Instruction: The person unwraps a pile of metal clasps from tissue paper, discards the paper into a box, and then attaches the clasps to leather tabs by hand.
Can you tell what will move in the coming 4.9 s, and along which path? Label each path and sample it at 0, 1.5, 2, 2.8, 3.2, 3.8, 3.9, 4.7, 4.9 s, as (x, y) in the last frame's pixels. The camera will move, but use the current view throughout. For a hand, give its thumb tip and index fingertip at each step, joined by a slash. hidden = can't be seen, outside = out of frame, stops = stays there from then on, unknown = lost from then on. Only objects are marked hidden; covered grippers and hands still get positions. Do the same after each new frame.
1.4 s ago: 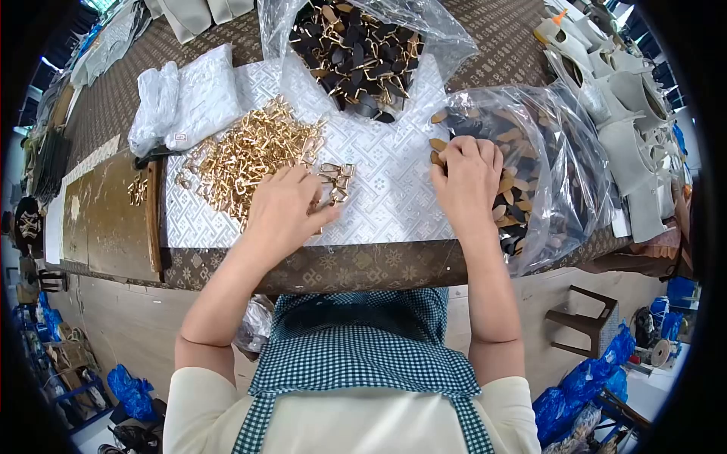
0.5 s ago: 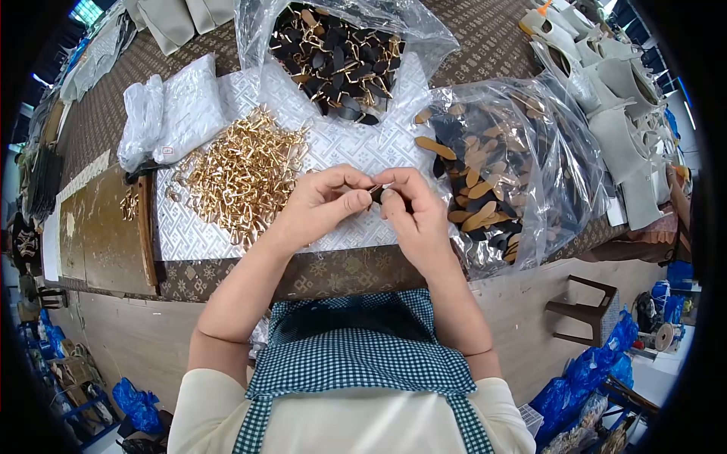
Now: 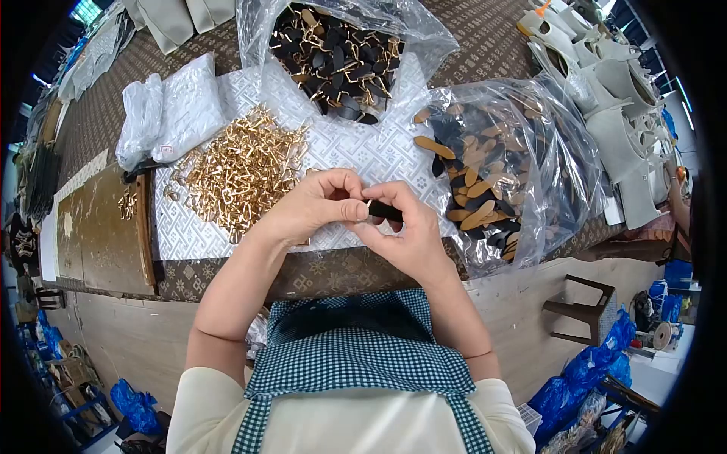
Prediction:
gold metal clasp: hidden hidden (369, 189) (366, 202) (365, 167) (356, 121) (359, 133) (388, 174) (390, 178)
black leather tab: hidden (418, 149) (378, 196) (381, 208) (376, 170) (374, 123) (378, 136) (405, 177) (401, 180)
left hand: (366, 207)/(359, 202) (322, 178)/(318, 169) (358, 193)/(360, 182) (360, 195)/(358, 201) (353, 155)/(350, 159) (343, 107)/(341, 115) (348, 120)/(344, 127) (378, 163)/(374, 170) (379, 170)/(373, 173)
right hand: (361, 222)/(367, 196) (426, 151)/(427, 144) (381, 195)/(372, 186) (356, 211)/(371, 196) (388, 207)/(396, 169) (482, 225)/(482, 211) (477, 219)/(479, 208) (407, 188)/(419, 167) (383, 192)/(398, 169)

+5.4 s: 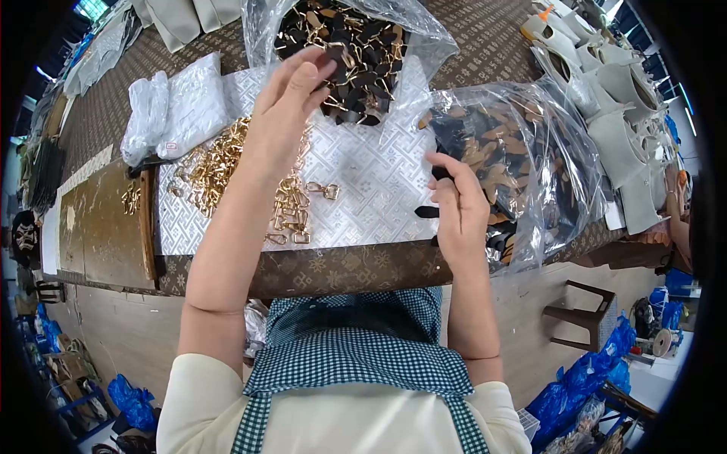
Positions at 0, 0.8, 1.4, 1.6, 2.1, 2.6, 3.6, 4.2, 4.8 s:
gold metal clasp: hidden (368, 198) (371, 207) (369, 212) (388, 213) hidden hidden hidden hidden
black leather tab: (441, 174) (373, 200) (386, 215) (386, 220) (394, 217) hidden hidden hidden hidden
gold metal clasp: hidden hidden hidden hidden hidden hidden (365, 201) (374, 216) (394, 207)
black leather tab: hidden hidden (443, 212) (443, 212) (443, 212) (432, 215) (389, 208) (393, 224) (402, 212)
left hand: (307, 61)/(315, 55) (354, 204)/(358, 187) (363, 206)/(360, 205) (364, 205)/(362, 208) (373, 203)/(371, 205) (337, 123)/(335, 91) (360, 186)/(367, 185) (371, 199)/(372, 207) (379, 189)/(374, 199)
right hand: (443, 183)/(435, 160) (379, 203)/(375, 195) (361, 218)/(374, 197) (362, 219)/(379, 206) (376, 219)/(391, 205) (437, 217)/(440, 198) (382, 209)/(388, 201) (371, 224)/(382, 202) (385, 211)/(399, 198)

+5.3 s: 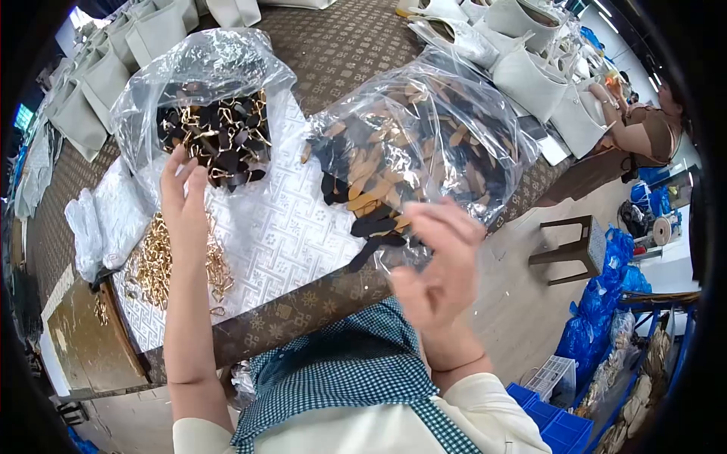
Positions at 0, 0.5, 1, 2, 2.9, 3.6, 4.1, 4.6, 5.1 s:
clear plastic bag of leather tabs: (423, 153) (417, 146) (410, 129) (397, 139) stops
gold metal clasp: hidden hidden hidden hidden (205, 296) (259, 262) (275, 285) (269, 259) hidden
black leather tab: (363, 255) (363, 255) (363, 255) (348, 233) (287, 265) (282, 260) (297, 283) (284, 257) hidden
left hand: (195, 166)/(184, 151) (363, 198)/(366, 146) (334, 162)/(335, 150) (204, 305)/(191, 294) (205, 301)/(196, 295) (254, 267)/(255, 258) (269, 277)/(268, 285) (248, 250)/(250, 253) (221, 274)/(215, 269)
right hand: (386, 267)/(416, 215) (433, 161)/(457, 131) (450, 134)/(462, 123) (346, 249)/(356, 236) (280, 275)/(277, 269) (270, 263)/(269, 257) (270, 295)/(275, 275) (270, 264)/(268, 237) (305, 205)/(300, 196)

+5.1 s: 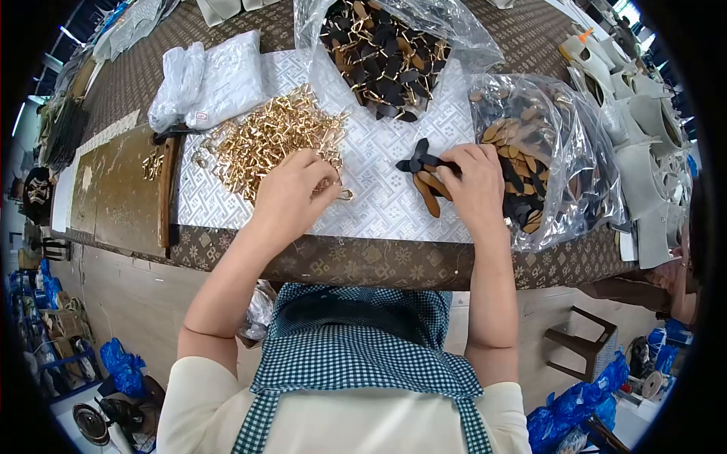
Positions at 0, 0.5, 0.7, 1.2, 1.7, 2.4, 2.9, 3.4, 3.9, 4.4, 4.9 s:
gold metal clasp: (340, 192) (364, 181) (374, 190) (379, 215) (393, 223) hidden hidden hidden hidden hidden hidden
black leather tab: (441, 163) (414, 192) (395, 205) (397, 223) (404, 232) hidden hidden hidden hidden hidden hidden
gold metal clasp: hidden hidden hidden hidden hidden hidden hidden hidden (371, 208) (382, 218) (396, 227)
black leather tab: hidden hidden hidden hidden hidden hidden (428, 183) (383, 205) (382, 210) (400, 227) (404, 231)
left hand: (334, 187)/(330, 179) (347, 186)/(346, 183) (367, 187)/(377, 181) (378, 210)/(375, 210) (384, 210)/(380, 218) (353, 121)/(351, 105) (337, 173)/(330, 161) (327, 188)/(324, 176) (353, 216)/(363, 201) (378, 213)/(374, 215) (381, 219)/(376, 222)
right hand: (446, 169)/(447, 159) (414, 198)/(414, 184) (396, 206)/(399, 192) (381, 229)/(385, 197) (386, 229)/(400, 215) (429, 165)/(417, 147) (418, 184)/(425, 177) (384, 212)/(390, 206) (391, 208)/(386, 207) (376, 234)/(388, 204) (383, 236)/(398, 219)

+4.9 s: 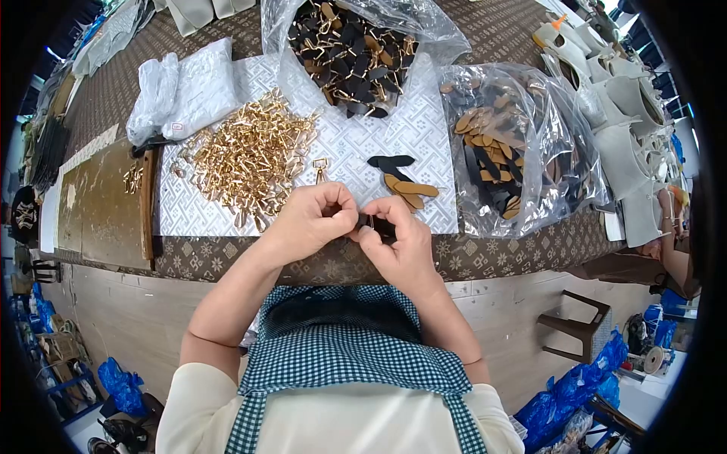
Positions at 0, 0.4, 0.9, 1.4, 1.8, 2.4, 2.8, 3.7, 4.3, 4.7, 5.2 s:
gold metal clasp: (370, 222) (383, 214) hidden hidden hidden hidden hidden hidden hidden hidden hidden
gold metal clasp: (320, 169) (320, 169) (319, 163) (323, 170) (359, 194) (363, 206) (359, 228) hidden hidden hidden hidden
black and tan leather tab: (416, 188) (416, 188) (410, 188) (382, 197) (379, 201) (381, 214) (373, 234) hidden hidden hidden hidden
gold metal clasp: hidden hidden hidden hidden hidden hidden hidden hidden (332, 201) (362, 206) (367, 220)
black and tan leather tab: (407, 194) (407, 194) (407, 194) (407, 194) (407, 194) (407, 194) (407, 194) (404, 193) (377, 204) (382, 217) (382, 231)
left hand: (355, 216)/(351, 219) (358, 200)/(355, 203) (325, 169)/(319, 151) (329, 175)/(320, 166) (351, 187)/(357, 186) (356, 206)/(354, 202) (352, 219)/(348, 224) (293, 188)/(292, 177) (318, 190)/(317, 185) (352, 205)/(358, 202) (360, 222)/(359, 214)
right hand: (358, 232)/(372, 214) (369, 225)/(384, 202) (414, 195)/(416, 182) (390, 197)/(389, 191) (377, 199)/(382, 191) (371, 212)/(374, 201) (350, 236)/(363, 216) (402, 196)/(407, 183) (385, 205)/(382, 199) (374, 213)/(379, 202) (359, 233)/(364, 207)

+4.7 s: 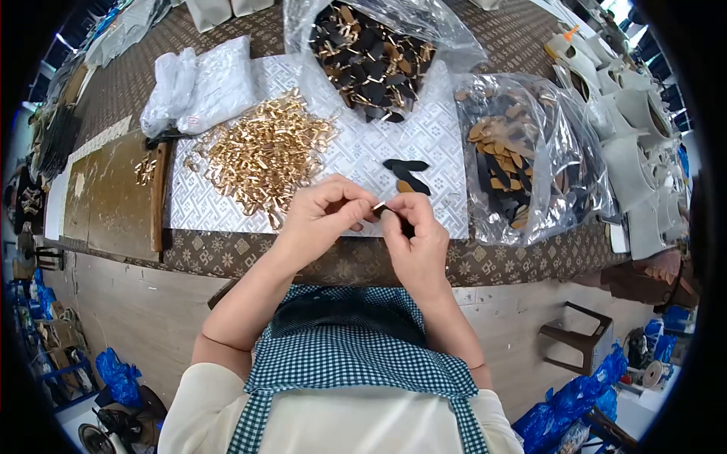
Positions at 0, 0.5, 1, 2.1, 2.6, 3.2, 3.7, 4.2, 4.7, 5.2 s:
gold metal clasp: (377, 208) (382, 221) (382, 227) hidden hidden hidden hidden hidden hidden hidden
black and tan leather tab: (396, 219) (394, 234) (394, 236) hidden hidden hidden hidden hidden hidden hidden
gold metal clasp: hidden hidden hidden (295, 215) (351, 198) (376, 219) (378, 230) (394, 215) hidden hidden
black and tan leather tab: (404, 187) (404, 187) (404, 187) (407, 188) (385, 216) (398, 220) (393, 238) (390, 217) hidden hidden
gold metal clasp: hidden hidden hidden hidden hidden hidden hidden hidden (303, 175) (333, 188)
black leather tab: (412, 180) (412, 180) (412, 180) (412, 180) (412, 180) (412, 180) (412, 180) (412, 180) (409, 182) (396, 189)
left hand: (368, 206)/(374, 204) (375, 223)/(374, 216) (373, 221)/(366, 230) (288, 213)/(286, 202) (340, 208)/(329, 209) (375, 220)/(371, 213) (372, 224)/(368, 225) (371, 204)/(366, 208) (301, 182)/(296, 173) (329, 193)/(326, 186)
right hand: (388, 215)/(394, 205) (373, 234)/(379, 209) (374, 235)/(380, 219) (416, 195)/(419, 189) (384, 220)/(385, 213) (392, 216)/(396, 213) (367, 238)/(378, 222) (389, 220)/(391, 198) (410, 186)/(416, 177) (403, 197)/(411, 193)

